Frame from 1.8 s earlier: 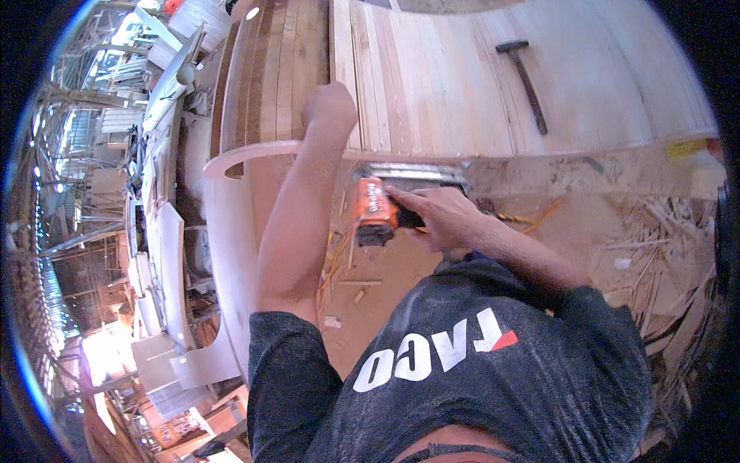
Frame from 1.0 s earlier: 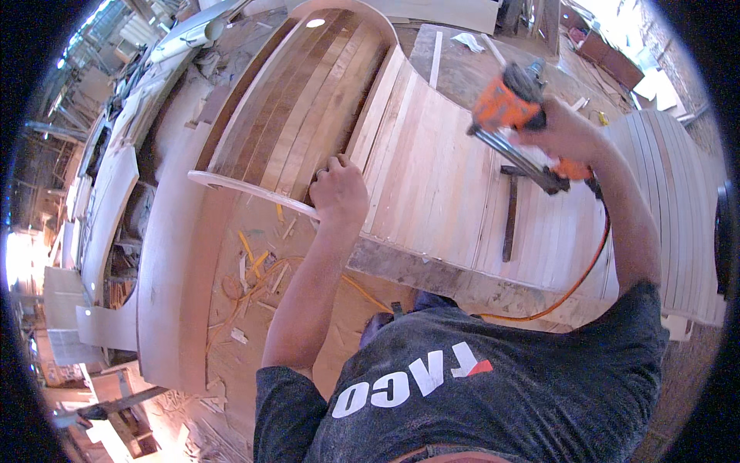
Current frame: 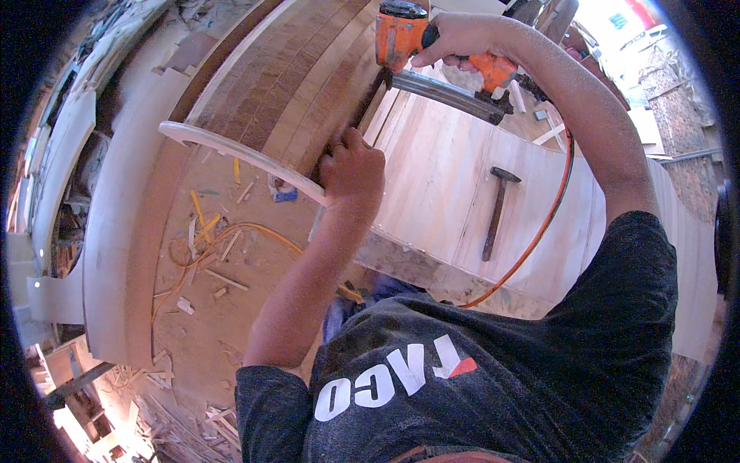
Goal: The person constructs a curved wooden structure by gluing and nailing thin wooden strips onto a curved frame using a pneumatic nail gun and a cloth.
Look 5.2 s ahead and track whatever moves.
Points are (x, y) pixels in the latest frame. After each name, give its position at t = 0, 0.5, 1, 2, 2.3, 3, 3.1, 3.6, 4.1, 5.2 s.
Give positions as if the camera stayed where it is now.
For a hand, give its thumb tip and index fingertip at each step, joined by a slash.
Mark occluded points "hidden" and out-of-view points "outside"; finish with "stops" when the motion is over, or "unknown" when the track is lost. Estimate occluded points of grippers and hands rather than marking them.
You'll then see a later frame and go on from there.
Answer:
orange pneumatic nail gun: (437, 58) (439, 59) (438, 54) (418, 81) (417, 78) (402, 91) (430, 65) (440, 37) (437, 39) (512, 183)
left hand: (363, 155)/(354, 144) (364, 156)/(354, 148) (364, 160)/(355, 153) (315, 219)/(299, 226) (291, 186)/(257, 179) (310, 170)/(262, 154) (312, 169)/(264, 153) (308, 171)/(272, 162) (309, 171)/(272, 161) (332, 190)/(275, 174)
right hand: (415, 65)/(429, 61) (417, 66)/(449, 64) (420, 63)/(447, 59) (397, 95)/(432, 88) (391, 97)/(424, 89) (387, 106)/(413, 95) (405, 72)/(433, 68) (418, 44)/(438, 42) (423, 45)/(431, 42) (509, 186)/(519, 166)

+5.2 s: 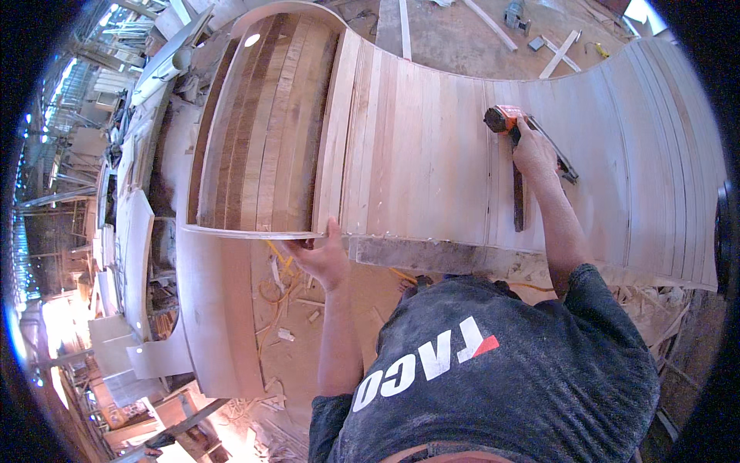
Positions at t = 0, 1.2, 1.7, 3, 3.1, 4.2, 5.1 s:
orange pneumatic nail gun: (523, 137) (511, 159) stops
thin pale wooden strip: (405, 28) (405, 28) (405, 28) (405, 28) (405, 28) (409, 22) outside
left hand: (330, 220)/(282, 224) (349, 350)/(336, 344) (348, 371)/(343, 370) (220, 185)/(219, 184) (221, 175)/(220, 174) (276, 47)/(275, 49) outside/(362, 3)
right hand: (518, 143)/(522, 116) (358, 147)/(370, 132) (384, 119)/(385, 123) (324, 238)/(329, 240) (326, 234)/(333, 235) (402, 43)/(411, 47) (353, 12)/(366, 15)

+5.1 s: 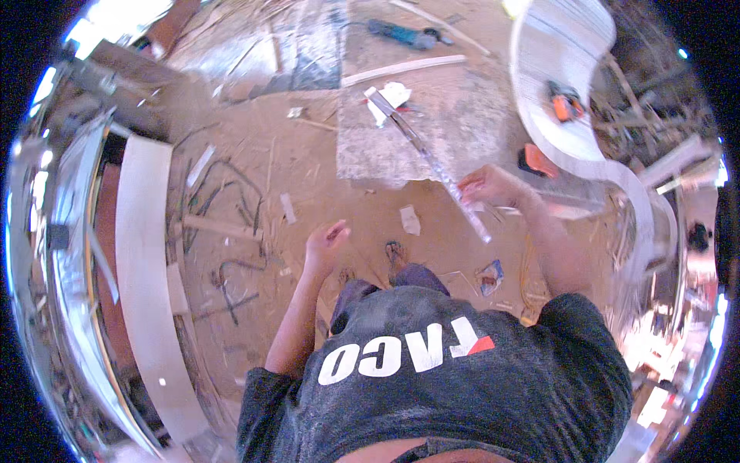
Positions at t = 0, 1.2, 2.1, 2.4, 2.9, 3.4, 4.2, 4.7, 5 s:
thin pale wooden strip: (430, 162) (613, 320) (649, 276) (646, 247) (633, 182) (644, 157) (630, 153) (610, 223) (610, 225)
left hand: (347, 232)/(343, 224) (601, 325)/(600, 320) (647, 275)/(646, 273) (648, 251)/(644, 245) (643, 186)/(638, 182) (653, 167)/(651, 164) (669, 156)/(666, 155) (640, 187)/(636, 197) (627, 189)/(627, 202)
right hand: (470, 201)/(462, 189) (533, 413)/(532, 411) (539, 382)/(537, 383) (600, 355)/(598, 356) (605, 291)/(604, 290) (632, 220)/(631, 220) (606, 151)/(603, 149) (596, 117)/(591, 116) (595, 107)/(591, 106)

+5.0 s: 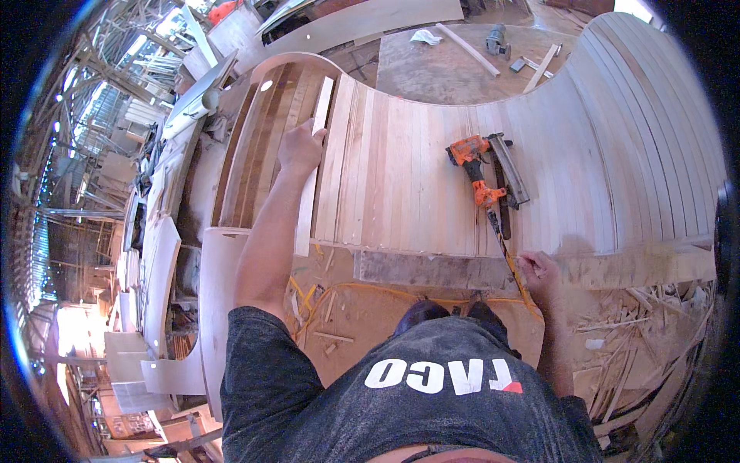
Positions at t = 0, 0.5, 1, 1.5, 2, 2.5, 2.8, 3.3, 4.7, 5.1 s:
thin pale wooden strip: (313, 162) (324, 157) (325, 161) (326, 154) (327, 158) (329, 167) (322, 176) (328, 181) (336, 93) (341, 144)
left hand: (324, 130)/(311, 121) (333, 130)/(321, 117) (335, 131)/(321, 117) (334, 131)/(321, 115) (338, 132)/(322, 117) (335, 147)/(315, 139) (312, 137)/(296, 137) (313, 239)/(294, 227) (342, 105)/(332, 100) (333, 99)/(321, 102)
right hand: (524, 262)/(523, 257) (510, 256)/(511, 251) (505, 249)/(504, 245) (500, 250)/(499, 245) (498, 246)/(497, 242) (364, 206)/(356, 197) (330, 212)/(309, 198) (327, 206)/(321, 191) (492, 188)/(501, 184) (473, 202)/(480, 181)

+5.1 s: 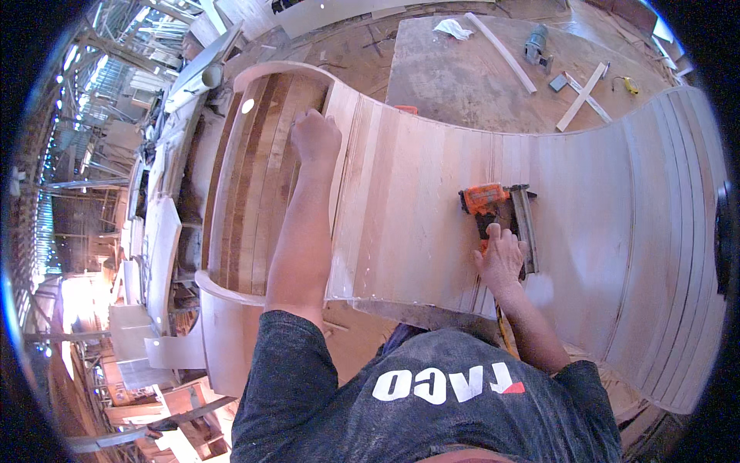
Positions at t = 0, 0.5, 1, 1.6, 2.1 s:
orange pneumatic nail gun: (495, 218) (498, 217) (498, 213) (555, 221) (576, 168)
right hand: (480, 252)/(492, 232) (487, 238)/(490, 222) (486, 247)/(493, 216) (557, 254)/(570, 215) (585, 176)/(587, 170)

